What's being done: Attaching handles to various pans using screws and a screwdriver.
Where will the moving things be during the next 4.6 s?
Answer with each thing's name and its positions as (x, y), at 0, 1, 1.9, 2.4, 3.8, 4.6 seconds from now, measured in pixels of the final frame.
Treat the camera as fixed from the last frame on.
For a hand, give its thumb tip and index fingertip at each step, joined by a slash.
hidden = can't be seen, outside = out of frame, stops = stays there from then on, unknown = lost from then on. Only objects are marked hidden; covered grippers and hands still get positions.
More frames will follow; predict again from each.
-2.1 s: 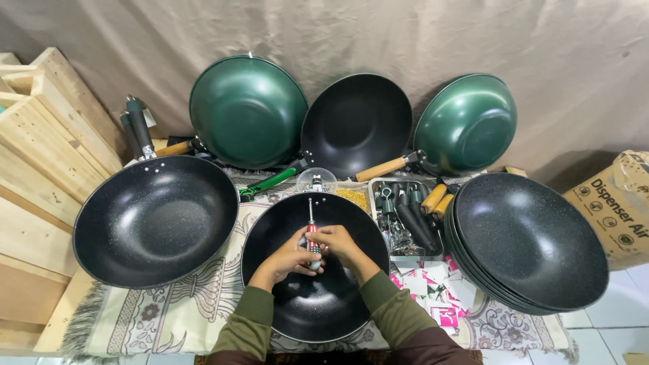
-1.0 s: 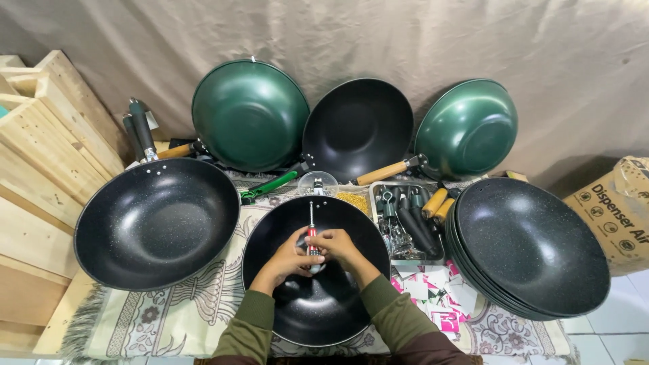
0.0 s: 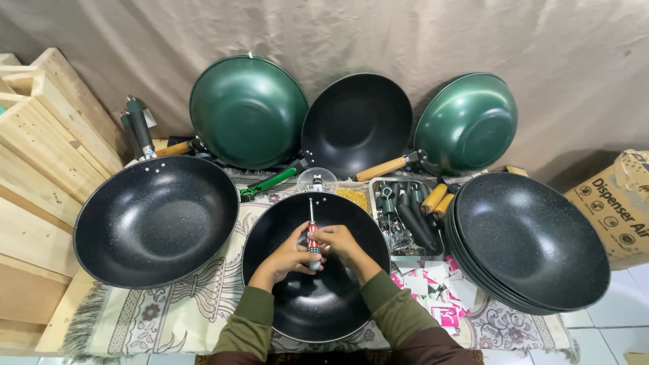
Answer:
left hand: (321, 258)/(308, 223) (322, 261)/(311, 226) (323, 261)/(310, 224) (323, 261)/(311, 225) (337, 262)/(325, 221) (332, 255)/(319, 220)
right hand: (310, 234)/(313, 238) (312, 240)/(319, 244) (311, 238)/(319, 242) (311, 236)/(320, 241) (319, 233)/(327, 238) (321, 232)/(326, 237)

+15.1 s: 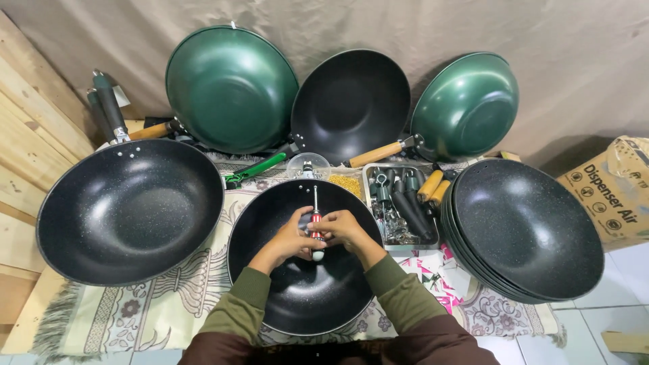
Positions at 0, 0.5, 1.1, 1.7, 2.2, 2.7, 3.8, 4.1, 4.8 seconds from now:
red and white patterned screwdriver: (316, 226) (319, 229) (368, 226) (409, 220) hidden hidden hidden hidden (411, 235)
black speckled wok: (305, 259) (305, 259) (305, 259) (305, 259) (306, 261) (297, 264) (291, 264) (286, 266) (288, 269)
left hand: (325, 245)/(314, 207) (324, 237)/(314, 207) (365, 230)/(349, 199) (390, 249)/(387, 207) (388, 256)/(387, 219) (344, 203)/(323, 182) (378, 233)/(368, 207) (375, 224)/(369, 214) (385, 219)/(375, 208)
right hand: (311, 227)/(319, 227) (313, 222)/(319, 225) (351, 213)/(350, 211) (389, 225)/(396, 219) (382, 206)/(382, 202) (369, 230)/(374, 230) (365, 208)/(375, 196) (367, 214)/(367, 204) (414, 214)/(410, 209)

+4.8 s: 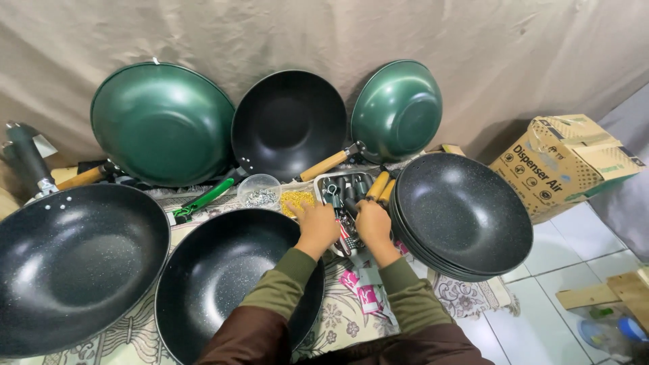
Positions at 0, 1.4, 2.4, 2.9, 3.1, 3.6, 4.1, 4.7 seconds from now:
black speckled wok: (239, 291) (239, 291) (239, 291) (241, 290) (241, 303) (244, 309) stops
black pan handle: (353, 208) (323, 206) (316, 220) (345, 203) (339, 200) (321, 196) stops
left hand: (336, 222)/(325, 214) (325, 211)/(319, 194) (309, 198)/(306, 194) (317, 240)/(303, 225) (306, 238)/(287, 229) (305, 221)/(294, 224) stops
right hand: (363, 212)/(359, 209) (321, 210)/(327, 196) (309, 216)/(318, 203) (336, 197)/(362, 183) (329, 194)/(356, 183) (320, 183)/(331, 179) (312, 192)/(337, 171) (311, 193)/(336, 173)

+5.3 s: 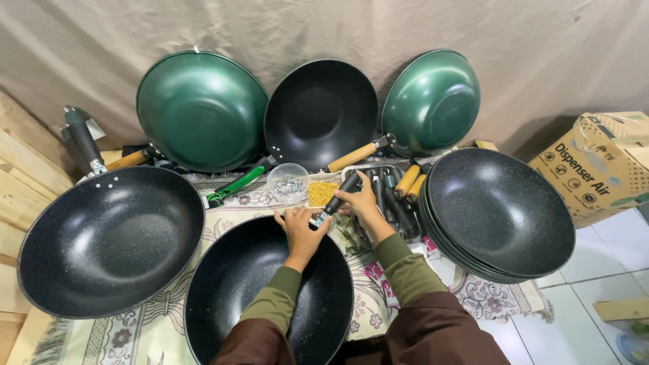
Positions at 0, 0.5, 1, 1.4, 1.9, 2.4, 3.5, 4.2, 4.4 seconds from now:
black pan handle: (342, 193) (341, 193) (340, 191) (336, 198) (342, 197) (338, 200) stops
green handle end cap with ring bolt: hidden hidden (362, 188) (362, 188) (362, 188) (364, 190) (385, 168) (354, 184) (345, 190)
left hand: (332, 216)/(322, 214) (331, 217)/(320, 214) (332, 218)/(320, 215) (328, 208)/(321, 217) (343, 217)/(337, 195) (379, 197)/(370, 181) (384, 199)/(373, 172) (349, 194)/(357, 210) (345, 198)/(350, 214)
right hand: (336, 191)/(360, 173) (331, 196)/(356, 173) (329, 199)/(360, 184) (327, 205)/(350, 183) (362, 207)/(355, 200) (367, 197)/(367, 186) (386, 168)/(392, 163) (369, 173)/(363, 164) (353, 185)/(353, 174)

